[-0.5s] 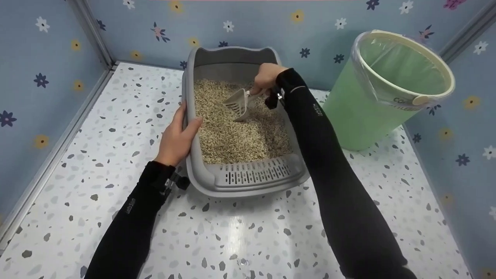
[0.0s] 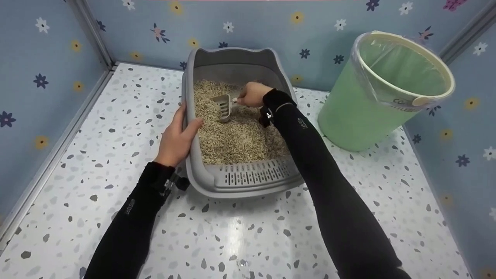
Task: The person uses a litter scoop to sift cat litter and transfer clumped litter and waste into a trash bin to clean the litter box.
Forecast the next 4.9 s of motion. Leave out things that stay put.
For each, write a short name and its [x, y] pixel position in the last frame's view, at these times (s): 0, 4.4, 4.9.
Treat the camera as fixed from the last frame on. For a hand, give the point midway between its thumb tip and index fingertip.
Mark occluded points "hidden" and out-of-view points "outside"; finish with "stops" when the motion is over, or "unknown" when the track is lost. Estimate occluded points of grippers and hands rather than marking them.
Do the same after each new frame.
white slotted litter scoop: [224, 107] [261, 103] [261, 94]
right hand: [232, 100] [272, 120] [270, 118]

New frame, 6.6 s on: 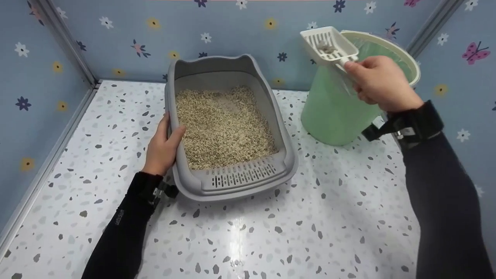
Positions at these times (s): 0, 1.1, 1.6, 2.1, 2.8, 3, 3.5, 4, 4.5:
white slotted litter scoop: [331, 47] [362, 61] [338, 36] [239, 101] [234, 104] [230, 106] [216, 118] [229, 120] [229, 120]
right hand: [337, 73] [383, 74] [356, 57] [262, 104] [249, 102] [243, 105] [231, 120] [246, 109] [266, 104]

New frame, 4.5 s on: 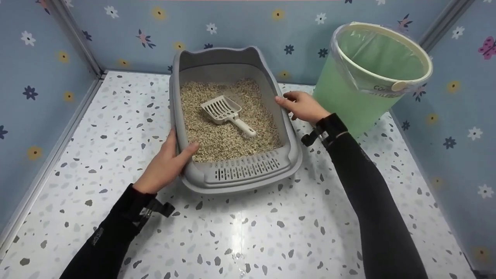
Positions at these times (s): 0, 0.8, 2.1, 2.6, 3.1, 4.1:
left hand: [178, 128] [181, 122] [156, 126] [166, 150] [154, 127] [162, 135]
right hand: [271, 97] [275, 111] [280, 108] [291, 93] [299, 111] [302, 109]

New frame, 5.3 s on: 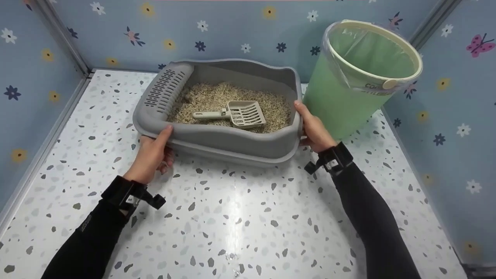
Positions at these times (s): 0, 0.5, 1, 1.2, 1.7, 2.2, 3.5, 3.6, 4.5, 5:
gray plastic litter box: [222, 112] [223, 116] [225, 118] [226, 118] [229, 122] [234, 126] [236, 131] stops
white slotted litter scoop: [240, 115] [240, 115] [240, 115] [240, 115] [240, 115] [240, 115] [240, 115] [236, 137] [230, 140] [220, 132]
left hand: [162, 127] [165, 120] [170, 113] [175, 113] stops
right hand: [286, 110] [288, 107] [286, 117] [288, 114] [290, 123] [291, 117] [224, 101] [220, 112] [225, 118] [241, 111]

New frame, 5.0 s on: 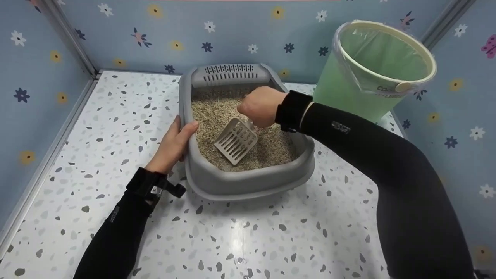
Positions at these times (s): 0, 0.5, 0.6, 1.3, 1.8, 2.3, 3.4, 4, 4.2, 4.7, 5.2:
white slotted litter scoop: [237, 139] [239, 86] [241, 87] [232, 90] [249, 93] [257, 105] [257, 111] [231, 119] [228, 119] [220, 121] [217, 119]
right hand: [249, 113] [259, 81] [260, 80] [245, 92] [258, 89] [263, 94] [266, 100] [245, 114] [240, 116] [231, 121] [234, 116]

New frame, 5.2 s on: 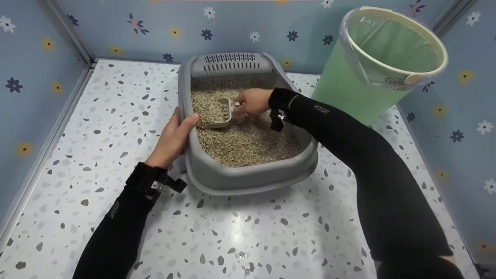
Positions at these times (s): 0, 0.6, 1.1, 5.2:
white slotted litter scoop: [219, 112] [227, 92] [235, 87] hidden
right hand: [235, 107] [249, 97] [255, 97] unknown

